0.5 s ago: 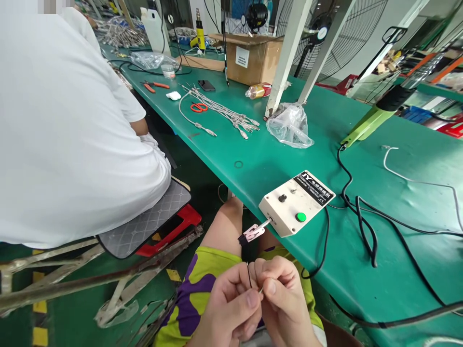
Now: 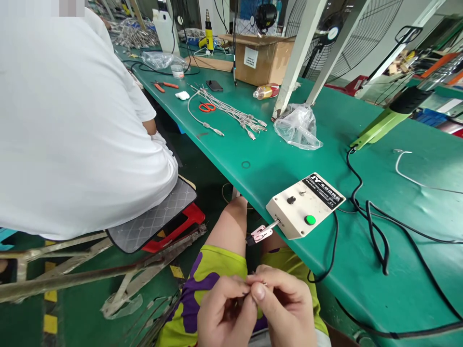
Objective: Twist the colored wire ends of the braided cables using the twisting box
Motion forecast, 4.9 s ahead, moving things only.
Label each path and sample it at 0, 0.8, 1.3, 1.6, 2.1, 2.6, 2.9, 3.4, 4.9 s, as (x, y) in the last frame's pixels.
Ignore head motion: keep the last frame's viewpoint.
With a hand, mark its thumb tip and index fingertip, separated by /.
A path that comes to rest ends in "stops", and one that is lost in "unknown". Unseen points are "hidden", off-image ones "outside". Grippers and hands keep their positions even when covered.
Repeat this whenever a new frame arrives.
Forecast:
braided cable with colored wire ends: (250, 290) (248, 277) (242, 266) (241, 266) (241, 267) (242, 276) (247, 281) (227, 255) (228, 264)
left hand: (254, 288)/(251, 299) (249, 277)/(252, 287) (243, 261)/(246, 270) (243, 261)/(244, 272) (244, 259)/(244, 271) (246, 276)/(244, 284) (262, 279)/(251, 288) (243, 244)/(235, 259) (231, 258)/(233, 263)
right hand: (249, 289)/(247, 287) (253, 275)/(253, 277) (248, 263)/(248, 266) (248, 264)/(250, 263) (249, 263)/(249, 265) (257, 263)/(252, 270) (258, 264)/(255, 274) (269, 228)/(254, 224) unknown

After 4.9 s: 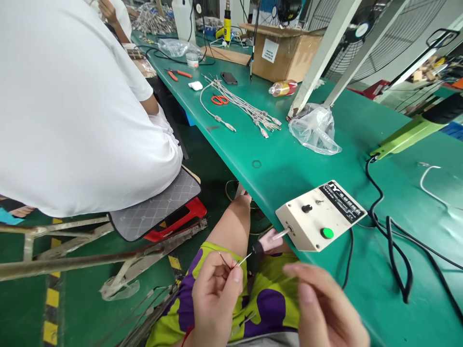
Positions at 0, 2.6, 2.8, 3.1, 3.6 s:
braided cable with colored wire ends: (231, 270) (231, 262) (235, 275) (245, 285) (243, 281)
left hand: (235, 264)/(236, 268) (240, 252)/(237, 261) (241, 271)/(240, 276) (248, 282)/(251, 285) (245, 278)/(247, 280)

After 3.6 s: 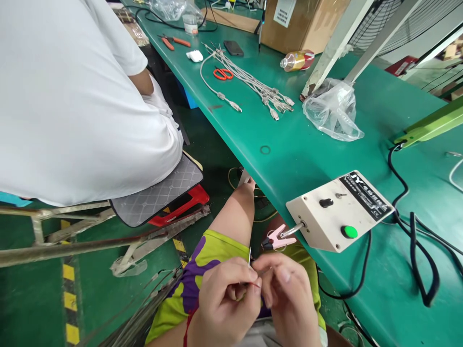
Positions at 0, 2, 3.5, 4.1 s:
braided cable with colored wire ends: (250, 282) (246, 281) (242, 260) (245, 252)
left hand: (252, 277)/(255, 283) (248, 275)/(250, 279) (246, 254)/(251, 258) (250, 248)/(253, 249)

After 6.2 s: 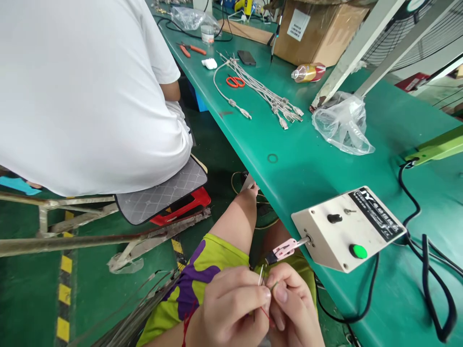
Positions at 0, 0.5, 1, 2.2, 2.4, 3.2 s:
braided cable with colored wire ends: (260, 297) (261, 293) (258, 292) (249, 266) (248, 269) (257, 313)
left hand: (259, 293)/(273, 302) (260, 296)/(269, 292) (262, 296)/(265, 303) (253, 262)/(262, 264) (253, 263)/(263, 265) (264, 303)/(275, 309)
right hand: (275, 279)/(265, 289) (275, 274)/(265, 287) (280, 269)/(264, 281) (294, 246)/(276, 232) (304, 287)/(285, 274) (269, 322)/(268, 299)

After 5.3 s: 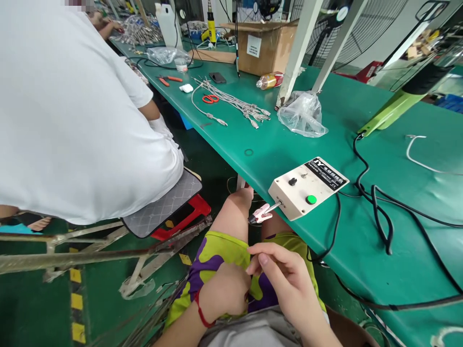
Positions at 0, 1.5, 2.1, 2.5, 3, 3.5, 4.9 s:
braided cable with colored wire ends: hidden (254, 271) (247, 260) (239, 254) (240, 246) (233, 238) (241, 232)
left hand: (258, 296)/(244, 294) (260, 264)/(261, 278) (247, 261)/(249, 262) (244, 252)/(244, 258) (244, 245)/(244, 248) (240, 235)/(238, 238) (244, 230)/(245, 230)
right hand: (258, 249)/(244, 253) (261, 259)/(263, 262) (271, 242)/(262, 246) (244, 245)/(242, 255) (250, 240)/(247, 242) (254, 223)/(250, 239) (268, 209)/(254, 206)

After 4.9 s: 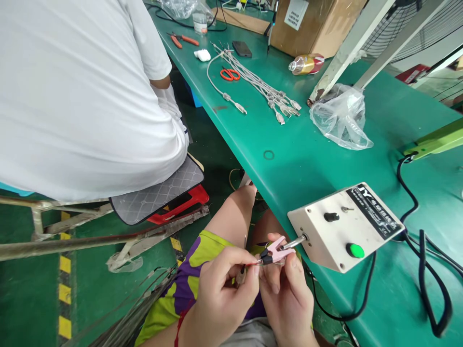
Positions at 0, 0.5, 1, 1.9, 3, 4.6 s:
braided cable with colored wire ends: (247, 267) (246, 269) (239, 287) (247, 300) (240, 267) (239, 293)
left hand: (251, 263)/(253, 268) (247, 265)/(250, 273) (240, 284)/(248, 289) (250, 296)/(257, 307) (242, 264)/(246, 270) (240, 286)/(248, 289)

